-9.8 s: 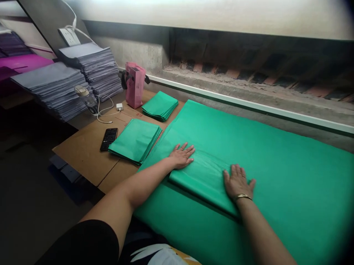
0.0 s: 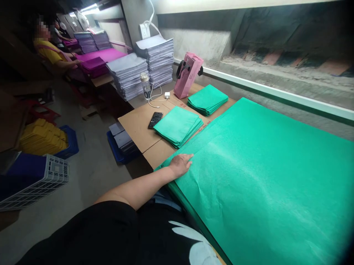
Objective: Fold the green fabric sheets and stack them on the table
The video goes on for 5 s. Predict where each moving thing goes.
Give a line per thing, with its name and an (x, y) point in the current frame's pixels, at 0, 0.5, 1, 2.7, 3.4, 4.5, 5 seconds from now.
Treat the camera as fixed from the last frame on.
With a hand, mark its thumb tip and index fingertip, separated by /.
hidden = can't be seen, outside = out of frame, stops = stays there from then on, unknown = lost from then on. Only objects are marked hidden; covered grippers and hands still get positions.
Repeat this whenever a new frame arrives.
green fabric sheet: (260, 184) (260, 184) (252, 194) (262, 181) (234, 170) (234, 166) (252, 172)
left hand: (191, 163)/(193, 155) (189, 162)/(192, 155) (206, 162)/(208, 150) (209, 159)/(210, 150) (210, 154)/(208, 153) (201, 153)/(207, 153) (223, 193)/(229, 184)

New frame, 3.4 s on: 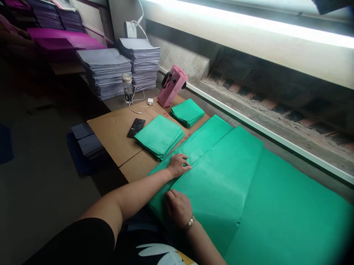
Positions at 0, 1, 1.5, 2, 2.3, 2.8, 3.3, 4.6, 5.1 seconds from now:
green fabric sheet: (213, 184) (213, 181) (230, 190) (230, 194) (223, 192) (215, 188) (217, 185) (216, 190) (225, 210)
left hand: (191, 167)/(189, 166) (183, 166)/(188, 165) (205, 211)/(209, 198) (193, 185)/(197, 178) (188, 186)/(193, 172) (182, 181)/(188, 173) (181, 184)/(190, 178) (181, 179)/(188, 170) (202, 180)/(207, 186)
right hand: (170, 200)/(167, 200) (183, 209)/(179, 197) (207, 220)/(204, 203) (197, 231)/(194, 216) (180, 226)/(176, 210) (224, 213)/(230, 202) (222, 213)/(229, 199) outside/(223, 263) unknown

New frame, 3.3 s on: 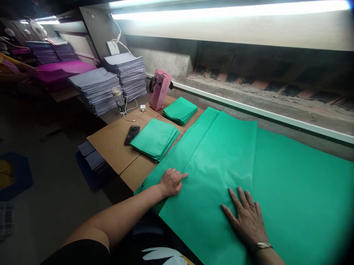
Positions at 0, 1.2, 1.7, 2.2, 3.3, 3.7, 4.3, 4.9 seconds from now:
green fabric sheet: (216, 177) (214, 182) (221, 200) (232, 186) (228, 179) (230, 180) (223, 179) (228, 177)
left hand: (180, 182)/(188, 174) (178, 177)/(185, 167) (194, 173)/(201, 179) (198, 180)/(197, 182) (205, 177)/(207, 160) (207, 182)/(206, 168) (190, 200)/(199, 185) (185, 187)/(203, 178)
right hand: (226, 205)/(232, 189) outside/(230, 256) unknown

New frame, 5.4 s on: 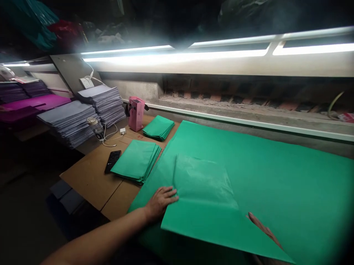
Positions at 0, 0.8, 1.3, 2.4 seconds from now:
green fabric sheet: (207, 202) (202, 192) (201, 191) (202, 194)
left hand: (173, 205)/(178, 197) (178, 185)/(169, 191) (180, 169)/(180, 165) (186, 174)/(186, 166)
right hand: (252, 238)/(250, 216) (235, 209)/(241, 225) (235, 209)/(239, 225) (173, 194)/(184, 181)

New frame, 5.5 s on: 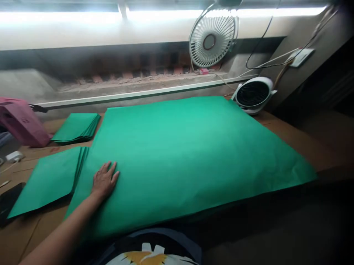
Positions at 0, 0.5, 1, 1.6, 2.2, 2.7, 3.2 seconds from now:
green fabric sheet: (183, 158) (172, 156) (162, 154) (173, 151) (157, 153) (152, 159) (157, 162)

